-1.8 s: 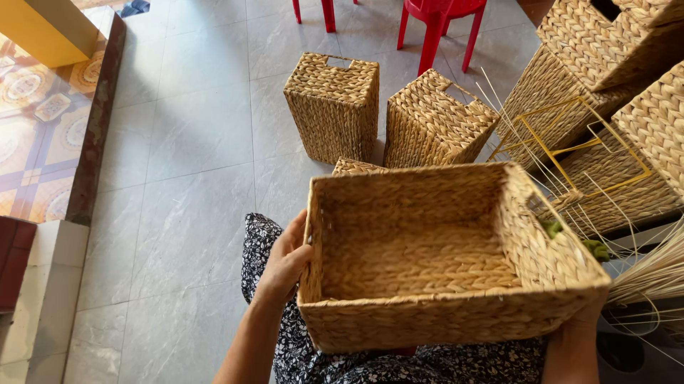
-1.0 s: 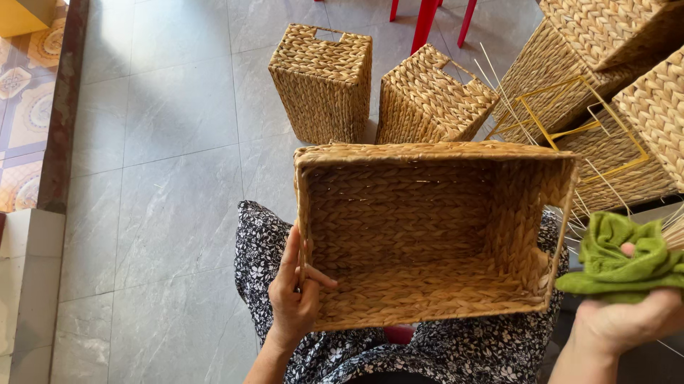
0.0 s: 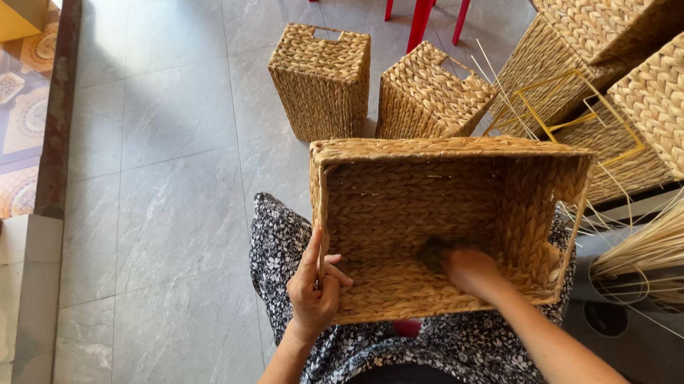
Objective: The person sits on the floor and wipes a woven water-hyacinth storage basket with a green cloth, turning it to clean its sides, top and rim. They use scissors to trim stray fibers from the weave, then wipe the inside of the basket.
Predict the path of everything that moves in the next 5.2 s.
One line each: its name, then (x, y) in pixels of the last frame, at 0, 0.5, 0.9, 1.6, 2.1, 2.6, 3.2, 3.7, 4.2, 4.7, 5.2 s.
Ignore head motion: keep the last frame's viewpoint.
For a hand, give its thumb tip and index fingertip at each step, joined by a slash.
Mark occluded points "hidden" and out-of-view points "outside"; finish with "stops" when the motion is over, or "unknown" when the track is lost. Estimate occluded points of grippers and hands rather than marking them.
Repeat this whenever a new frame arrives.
green cloth: (439, 254) (366, 265) (456, 258) (426, 256) (383, 259) (426, 251) (360, 257) (459, 252) (387, 262) (461, 258) (341, 276)
right hand: (444, 264)/(445, 263) (382, 278)/(378, 270) (452, 267)/(452, 259) (439, 268)/(439, 260) (382, 274)/(383, 270) (453, 266)/(453, 258) (346, 287)/(345, 275) (468, 260)/(474, 247) (382, 264)/(378, 260) (459, 265)/(457, 249) (354, 288)/(347, 273)

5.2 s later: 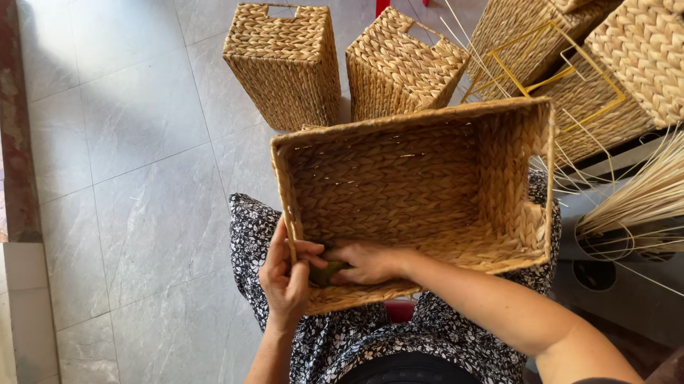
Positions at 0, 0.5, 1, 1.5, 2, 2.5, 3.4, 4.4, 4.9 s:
rectangular woven water-hyacinth basket: (416, 201) (407, 194) (401, 198) (398, 191) (411, 188) (409, 192) (406, 191) (402, 189) (408, 189)
green cloth: (328, 266) (452, 237) (445, 247) (442, 241) (335, 169) (443, 160) (456, 185) (454, 214) (320, 229)
left hand: (300, 258)/(284, 215) (294, 223)/(286, 197) (284, 214)/(284, 195) (287, 201)/(286, 182) (296, 207)/(290, 184) (303, 210)/(296, 183) (302, 208)/(296, 183) (296, 209)/(289, 183) (293, 208)/(286, 182)
right hand: (342, 277)/(334, 261) (463, 240)/(460, 229) (456, 253)/(456, 246) (454, 249)/(456, 245) (334, 191)/(319, 185) (453, 184)/(445, 162) (461, 199)/(443, 183) (457, 221)/(453, 217) (331, 250)/(305, 236)

